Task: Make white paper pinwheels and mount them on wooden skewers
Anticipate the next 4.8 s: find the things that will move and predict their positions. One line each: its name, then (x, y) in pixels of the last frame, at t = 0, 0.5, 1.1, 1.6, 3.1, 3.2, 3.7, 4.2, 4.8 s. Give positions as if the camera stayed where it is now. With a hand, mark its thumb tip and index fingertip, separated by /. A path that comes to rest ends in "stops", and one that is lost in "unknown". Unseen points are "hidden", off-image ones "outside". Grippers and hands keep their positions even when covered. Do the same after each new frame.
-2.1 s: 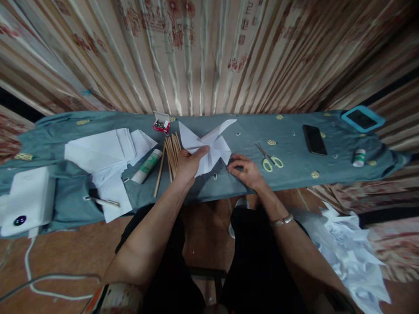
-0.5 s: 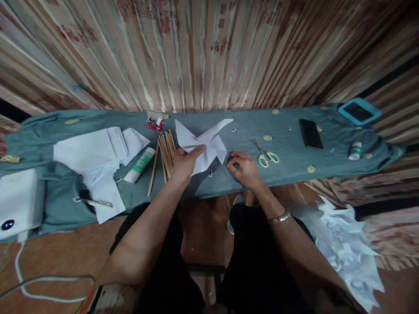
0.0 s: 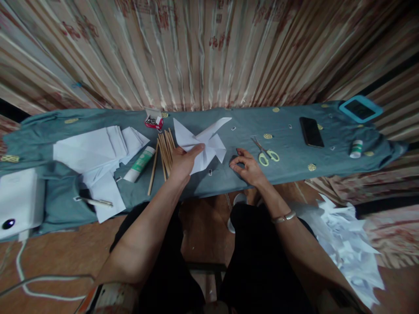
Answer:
white paper pinwheel: (204, 144) (205, 145) (215, 151) (221, 158) (221, 159) (221, 159) (221, 161) stops
left hand: (207, 145)/(200, 143) (209, 146)/(202, 143) (216, 151)/(213, 151) (226, 157)/(223, 158) (227, 161)/(223, 162) (228, 161)/(223, 162) (229, 165)/(224, 163) stops
right hand: (232, 166)/(230, 165) (235, 164)/(235, 164) (236, 162)/(236, 163) (228, 161)/(228, 163) (227, 164)/(228, 165) (227, 165)/(228, 165) (229, 164)/(230, 164) (227, 165)/(233, 149) (227, 165)/(233, 146)

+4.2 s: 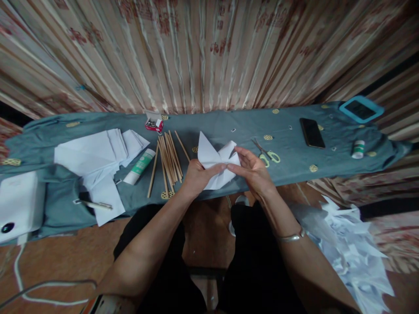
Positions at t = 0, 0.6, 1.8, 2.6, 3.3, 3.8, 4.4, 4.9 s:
white paper pinwheel: (221, 163) (222, 165) (218, 155) (218, 157) (218, 158) (218, 156) (219, 158) (220, 160)
left hand: (227, 167)/(222, 166) (226, 166)/(222, 166) (218, 157)/(217, 159) (216, 158)/(214, 165) (215, 158)/(213, 166) (217, 158)/(215, 161) (221, 160)/(215, 159) (221, 163)/(216, 161)
right hand: (227, 166)/(232, 150) (227, 166)/(233, 147) (219, 155)/(228, 143) (218, 157)/(225, 152) (217, 158)/(224, 153) (219, 157)/(228, 150) (220, 158)/(229, 152) (221, 161)/(228, 154)

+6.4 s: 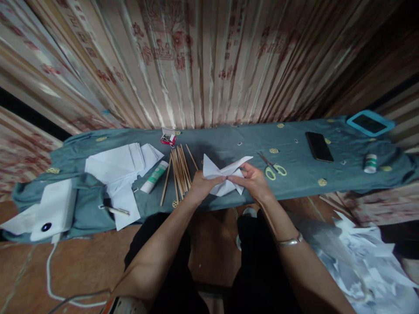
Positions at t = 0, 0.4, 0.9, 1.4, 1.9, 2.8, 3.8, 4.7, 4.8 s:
white paper pinwheel: (225, 175) (224, 176) (220, 176) (215, 179) (213, 187) (249, 177) (246, 186) (237, 188) (237, 188)
wooden skewer: (193, 160) (193, 160) (193, 160) (193, 160) (193, 160) (195, 167) (197, 171) (236, 174) (237, 174)
small metal thumbtack: hidden hidden hidden hidden hidden (250, 178) (248, 187) hidden hidden
left hand: (227, 178)/(221, 177) (227, 178)/(221, 176) (223, 178)/(216, 178) (218, 182)/(211, 180) (217, 190)/(210, 184) (200, 169)/(203, 156) (208, 156)/(209, 152) (237, 180)/(236, 180) (237, 180)/(236, 181)
right hand: (228, 178)/(231, 169) (226, 178)/(230, 169) (221, 179)/(226, 170) (215, 184)/(222, 174) (213, 193)/(217, 180) (250, 179)/(254, 172) (252, 188)/(253, 176) (252, 190)/(250, 179) (252, 191)/(249, 179)

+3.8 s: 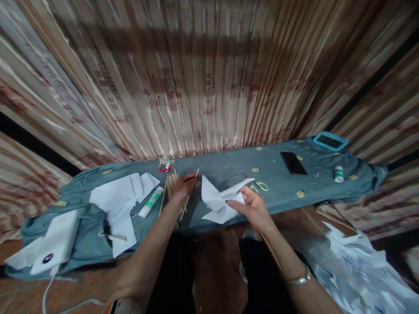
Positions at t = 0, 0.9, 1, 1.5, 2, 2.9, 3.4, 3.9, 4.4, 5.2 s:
white paper pinwheel: (224, 200) (215, 201) (215, 201) (211, 201) (213, 200) (215, 200) (219, 191) (224, 197) (231, 199) (215, 211)
wooden skewer: (190, 193) (212, 186) (212, 185) (213, 187) (215, 184) (217, 185) (213, 191) (211, 195) (212, 197) (208, 260)
left hand: (199, 179)/(200, 176) (217, 196)/(218, 196) (216, 195)/(217, 197) (213, 198)/(216, 199) (213, 196)/(217, 195) (214, 197)/(218, 197) (218, 198)/(216, 199) (220, 198)/(222, 194) (222, 200)/(226, 195) (218, 219)/(216, 215)
right hand: (227, 201)/(231, 192) (227, 202)/(223, 193) (226, 203)/(222, 193) (221, 201)/(218, 190) (222, 203)/(219, 189) (223, 201)/(220, 191) (221, 190)/(226, 188) (224, 192)/(225, 189) (227, 194)/(228, 190) (213, 212)/(215, 206)

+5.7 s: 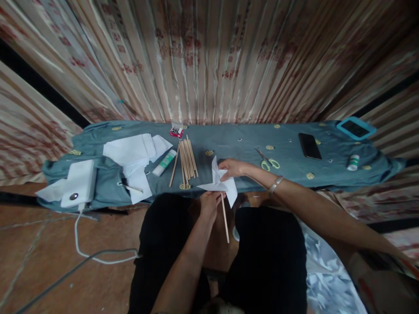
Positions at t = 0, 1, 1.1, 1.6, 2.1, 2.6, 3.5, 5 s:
white paper pinwheel: (221, 182) (220, 183) (220, 183) (219, 183) (218, 183) (221, 181) (236, 166) (237, 153)
wooden skewer: (225, 216) (227, 218) (227, 217) (229, 215) (232, 213) (229, 218) (232, 201) (213, 181)
small metal thumbtack: hidden hidden hidden hidden hidden (221, 181) (237, 165) (238, 154)
left hand: (225, 189)/(221, 190) (225, 193)/(225, 196) (226, 194)/(226, 196) (226, 193)/(227, 197) (228, 191)/(229, 198) (227, 195)/(228, 197) (240, 180)/(238, 182) (230, 165)/(228, 171)
right hand: (223, 182)/(223, 177) (221, 183)/(223, 178) (222, 183)/(224, 177) (220, 184)/(222, 179) (220, 184)/(222, 179) (221, 180)/(222, 175) (254, 156)/(253, 157) (239, 154)/(241, 151)

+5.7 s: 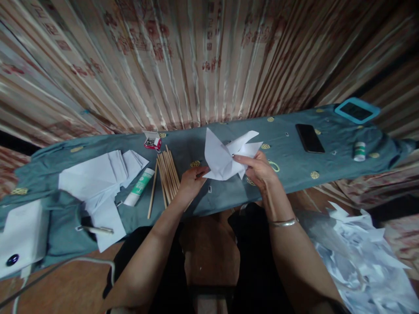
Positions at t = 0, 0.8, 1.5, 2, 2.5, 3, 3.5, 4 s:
white paper pinwheel: (231, 156) (214, 171) (211, 173) (207, 168) (207, 171) (209, 174) (204, 168) (210, 170)
wooden skewer: (198, 177) (192, 206) stops
small metal thumbtack: (233, 156) (215, 171) (212, 173) (208, 168) (209, 170) (212, 174) hidden hidden
left hand: (208, 177)/(208, 170) (213, 171)/(211, 169) (212, 173)/(208, 171) (207, 168)/(203, 167) (210, 170)/(205, 170) (211, 175)/(207, 174) (202, 167)/(196, 167) (209, 170)/(203, 169)
right hand: (233, 158)/(233, 152) (215, 174)/(217, 166) (212, 175)/(216, 168) (218, 166)/(223, 156) (210, 173)/(212, 170) (213, 177)/(215, 177) (231, 169)/(232, 169) (226, 161)/(226, 154)

